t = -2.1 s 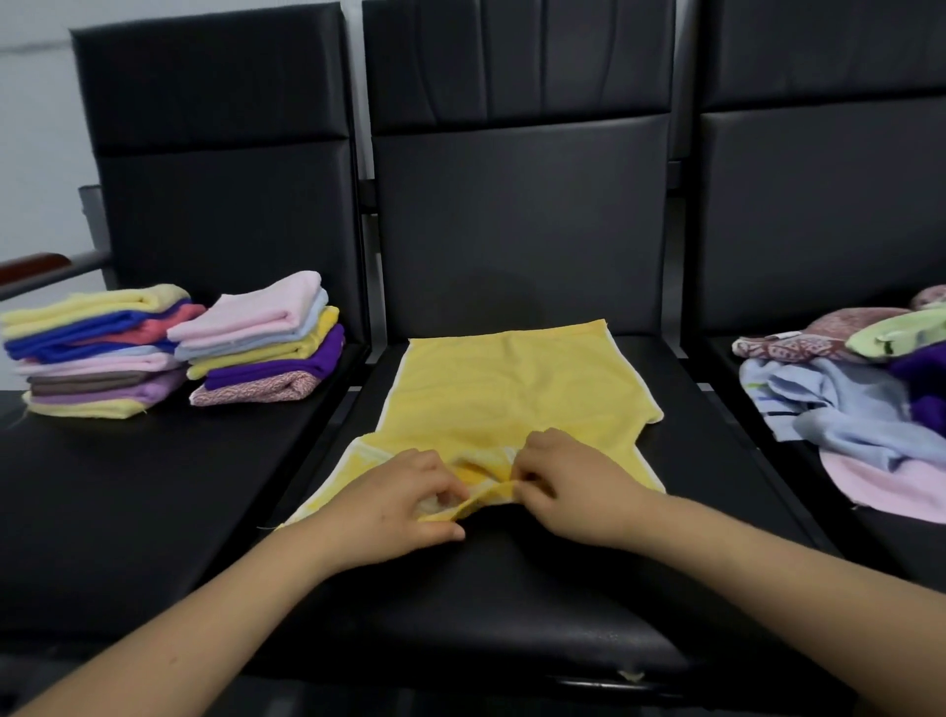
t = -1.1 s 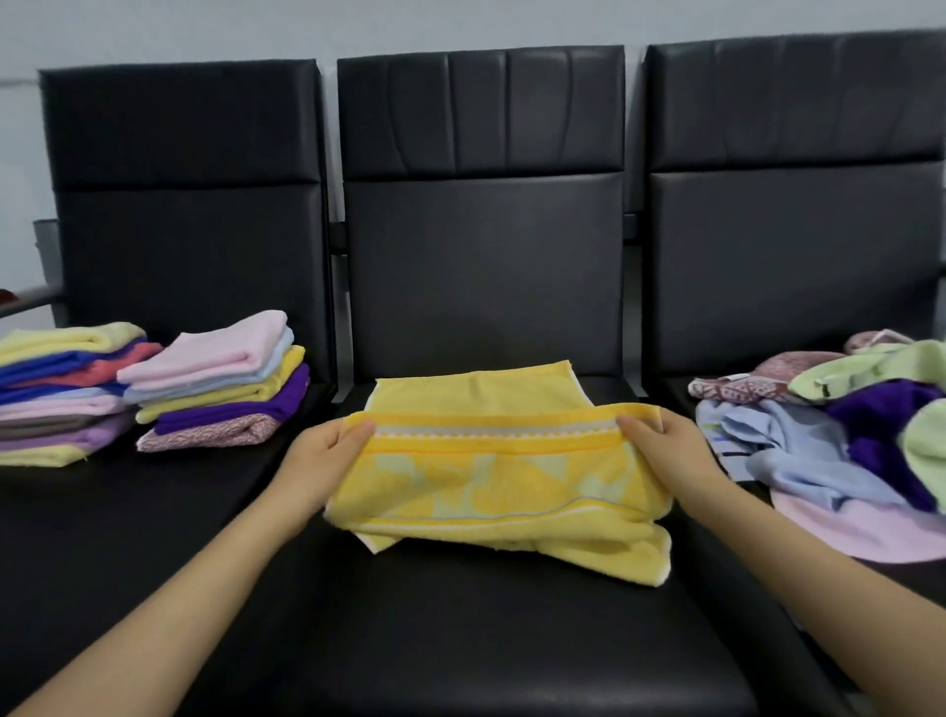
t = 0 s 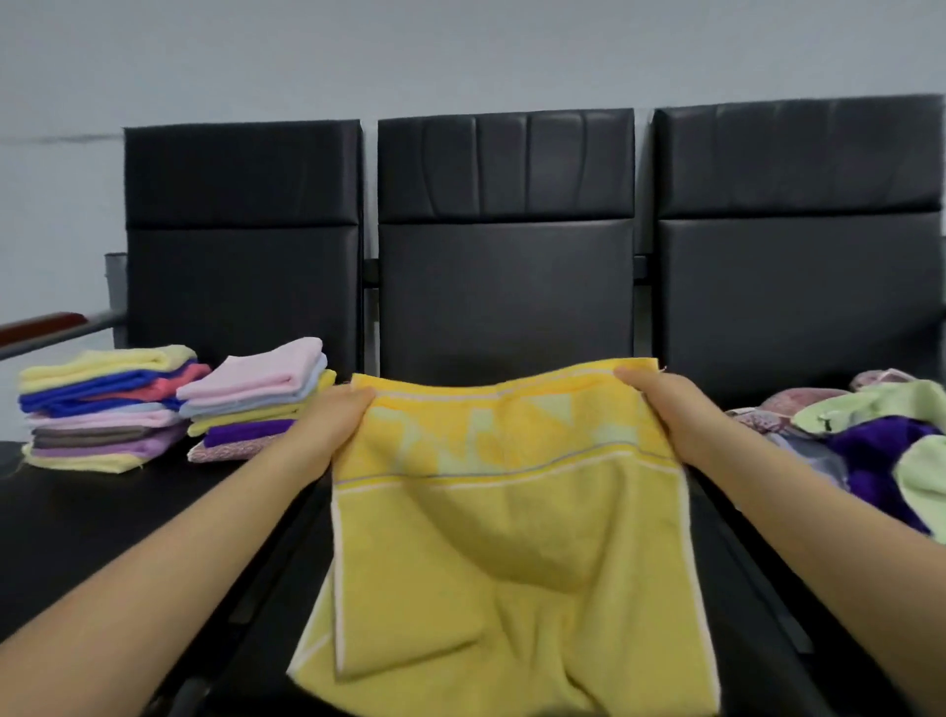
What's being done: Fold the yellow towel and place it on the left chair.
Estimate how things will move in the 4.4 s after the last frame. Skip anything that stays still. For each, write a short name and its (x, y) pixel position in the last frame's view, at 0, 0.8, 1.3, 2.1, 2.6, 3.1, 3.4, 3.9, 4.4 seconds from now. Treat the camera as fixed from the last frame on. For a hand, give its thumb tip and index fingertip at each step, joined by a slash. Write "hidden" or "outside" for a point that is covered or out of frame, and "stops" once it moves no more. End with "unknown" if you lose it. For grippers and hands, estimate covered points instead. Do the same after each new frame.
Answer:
yellow towel with patterned band: (510, 540) (494, 561) (496, 574) (471, 400) (470, 390) (492, 567) (495, 549) (479, 552) (480, 522)
left hand: (374, 387)/(379, 397) (385, 432)/(388, 449) (413, 465)/(400, 467) (290, 221)/(299, 199) (222, 121)/(236, 127) (362, 405)/(363, 420) (379, 403)/(384, 389) (409, 421)/(410, 400) (499, 589)/(500, 580)
right hand: (610, 373)/(605, 389) (580, 424)/(582, 437) (575, 461)/(581, 460) (643, 222)/(640, 224) (723, 123)/(726, 139) (616, 421)/(635, 433) (602, 417)/(616, 428) (589, 430)/(592, 416) (606, 569)/(639, 571)

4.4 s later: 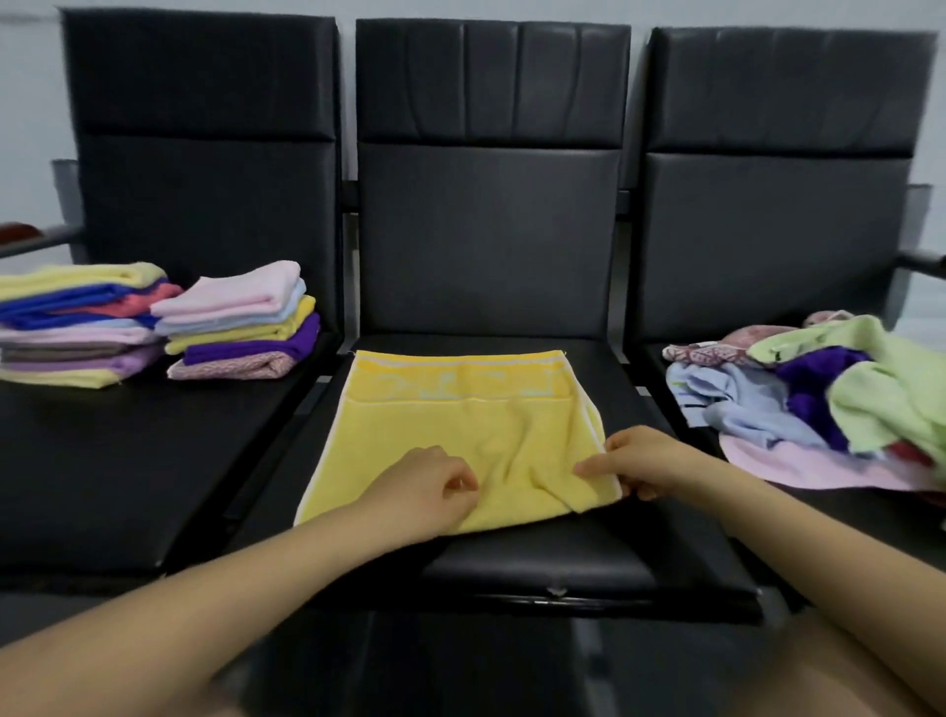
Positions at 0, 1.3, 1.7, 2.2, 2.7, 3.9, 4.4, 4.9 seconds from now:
yellow towel with patterned band: (461, 432) (469, 419) (468, 421) (469, 422) (487, 482) (488, 449) (470, 450) (405, 455)
left hand: (477, 487)/(478, 481) (449, 455)/(425, 451) (398, 450)/(376, 459) (360, 440)/(358, 453) (350, 431)/(359, 443) (380, 404)/(359, 393) (357, 404)/(369, 407) (321, 415)/(337, 421)
right hand: (573, 472)/(602, 473) (515, 476)/(508, 470) (547, 439)/(564, 455) (588, 433)/(601, 451) (599, 458)/(620, 479) (581, 434)/(619, 435) (569, 378)/(583, 386) (395, 398)/(392, 409)

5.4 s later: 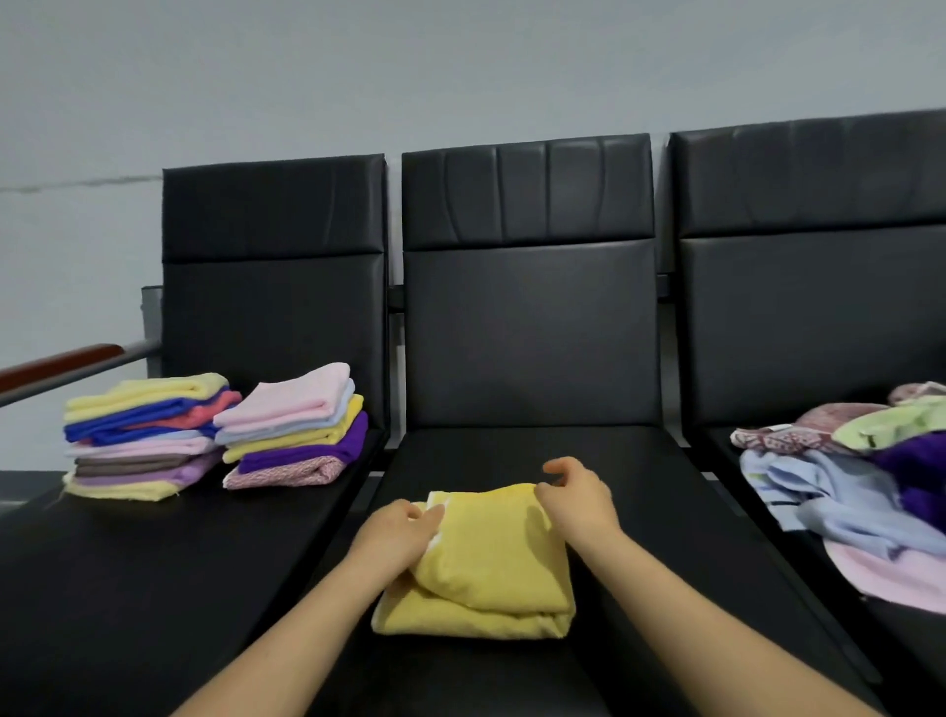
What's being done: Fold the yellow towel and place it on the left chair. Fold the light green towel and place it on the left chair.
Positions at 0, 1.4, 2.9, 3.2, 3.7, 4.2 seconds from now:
yellow towel with patterned band: (482, 565) (382, 420) hidden hidden hidden (274, 386)
light green towel: (896, 424) (896, 424) (896, 424) outside outside (587, 400)
left hand: (440, 501)/(428, 523) (331, 416)/(330, 398) (884, 495)/(901, 510) outside (842, 328)/(864, 344) (500, 315)/(543, 340)
right hand: (543, 483)/(544, 465) (397, 396)/(409, 393) outside outside outside (611, 244)/(592, 267)

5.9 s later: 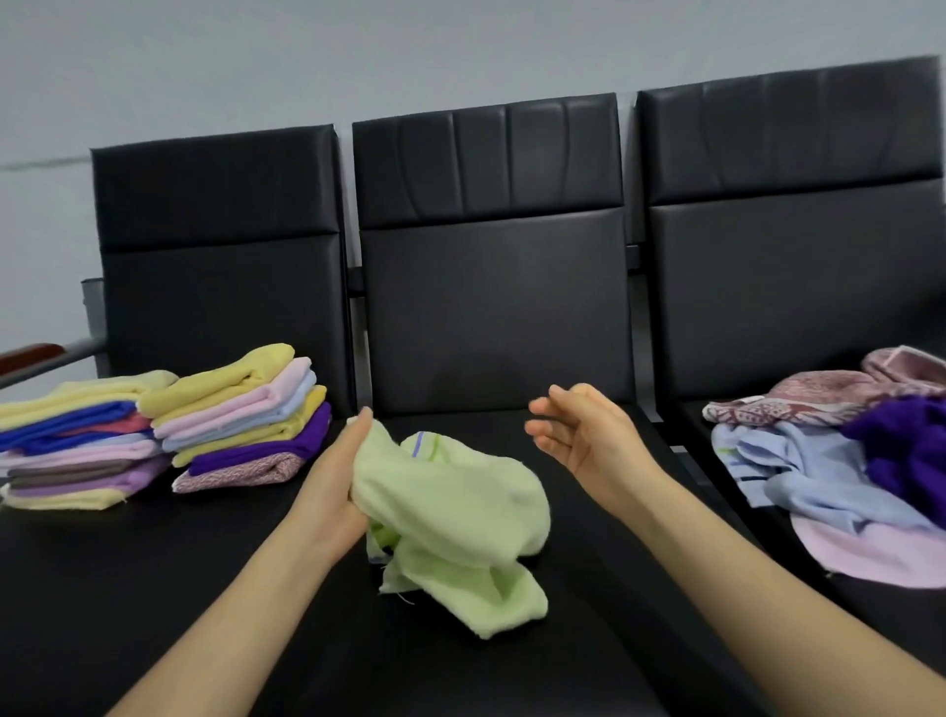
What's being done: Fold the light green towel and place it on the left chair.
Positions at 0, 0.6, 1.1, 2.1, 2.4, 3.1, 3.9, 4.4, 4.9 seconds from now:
light green towel: (455, 520) (446, 536) (475, 479) (468, 531) (461, 530) (452, 484) (503, 649) (492, 602) (497, 664)
left hand: (315, 416)/(341, 400) (412, 546)/(404, 561) (412, 413)/(407, 418) (435, 528)/(421, 545) (418, 513)/(428, 519) (298, 414)/(324, 404) (358, 486)/(345, 524) (348, 421)/(355, 436) (355, 512)/(347, 549)
right hand: (546, 389)/(566, 408) (501, 515)/(510, 518) (545, 367)/(541, 365) (494, 483)/(527, 511) (513, 436)/(511, 449) (549, 397)/(540, 391) (548, 458)/(577, 477) (538, 416)/(542, 427) (539, 501)/(573, 505)

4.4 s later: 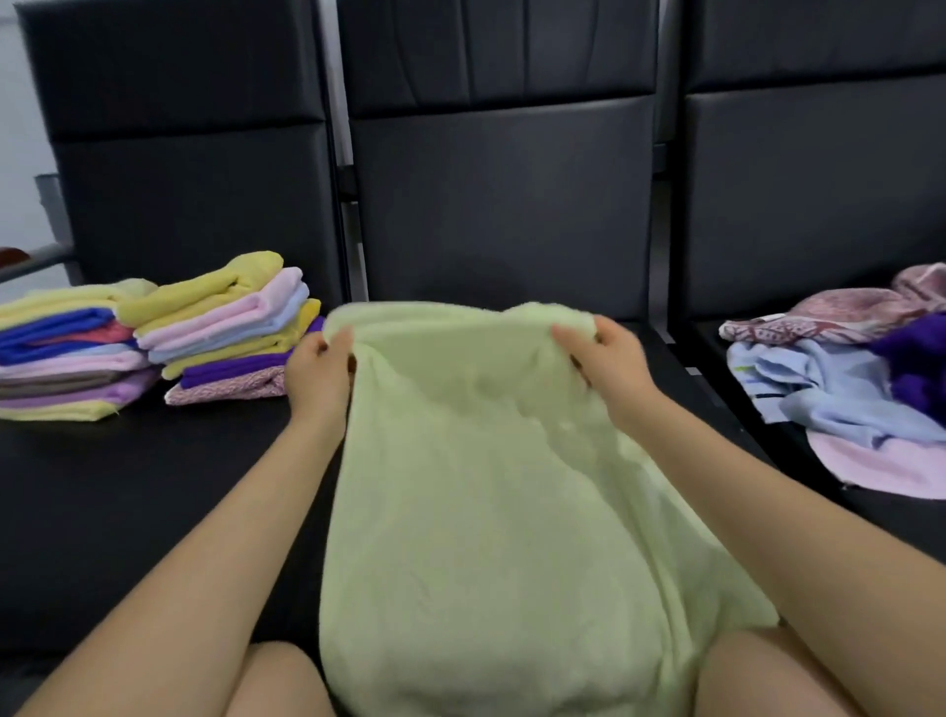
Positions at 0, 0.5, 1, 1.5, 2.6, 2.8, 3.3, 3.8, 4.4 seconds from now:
light green towel: (503, 510) (506, 565) (497, 547) (500, 533) (512, 556) (515, 557) (457, 460) (464, 454) (489, 453)
left hand: (347, 330)/(356, 346) (359, 424)/(353, 460) (405, 401)/(393, 416) (377, 394)/(368, 392) (471, 483)/(471, 498) (476, 569)/(459, 551) (396, 444)/(394, 449) (468, 499)/(464, 519) (459, 445)/(452, 476)
right hand: (555, 326)/(559, 338) (550, 415)/(586, 419) (493, 431)/(498, 432) (526, 394)/(525, 390) (528, 592)/(536, 540) (553, 596)/(574, 583) (475, 536)/(488, 497) (520, 474)/(550, 491) (579, 436)/(576, 454)

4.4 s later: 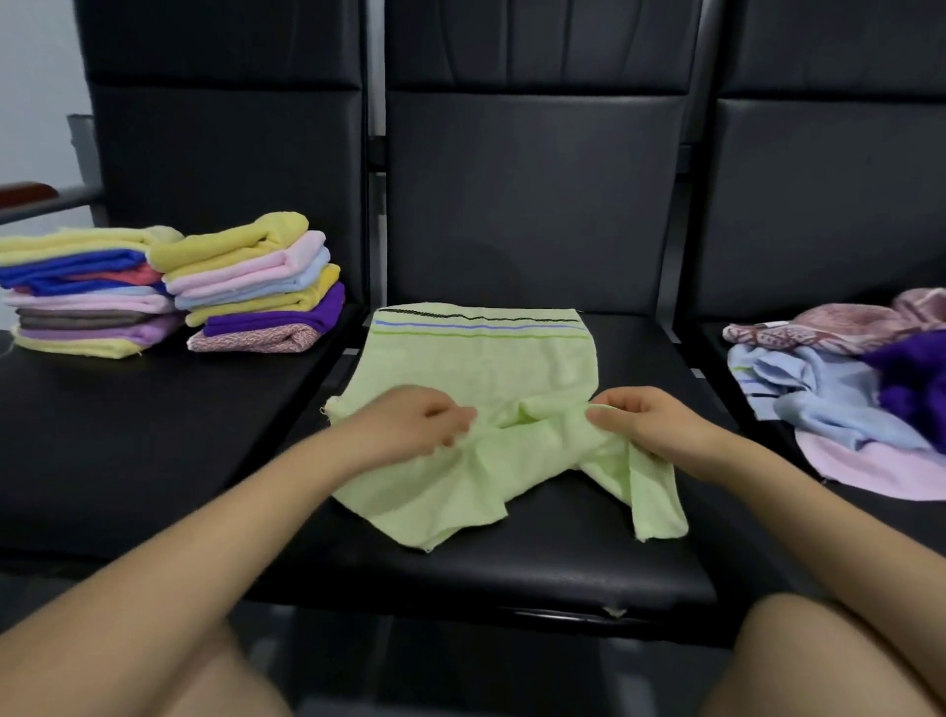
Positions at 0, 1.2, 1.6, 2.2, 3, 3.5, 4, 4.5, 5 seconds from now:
light green towel: (500, 418) (477, 394) (503, 483) (506, 431) (493, 449) (493, 455) (500, 440) (495, 420) (522, 188)
left hand: (473, 408)/(463, 436) (395, 374)/(392, 386) (412, 413)/(400, 434) (387, 312)/(385, 318) (387, 375)/(390, 369) (390, 390)/(377, 395) (380, 365)/(395, 348) (348, 321)/(356, 333) outside
right hand: (584, 412)/(580, 429) (538, 379)/(563, 396) (581, 425)/(615, 450) (627, 303)/(631, 328) (602, 364)/(609, 378) (590, 386)/(595, 368) (594, 346)/(589, 329) (622, 311)/(631, 341) outside

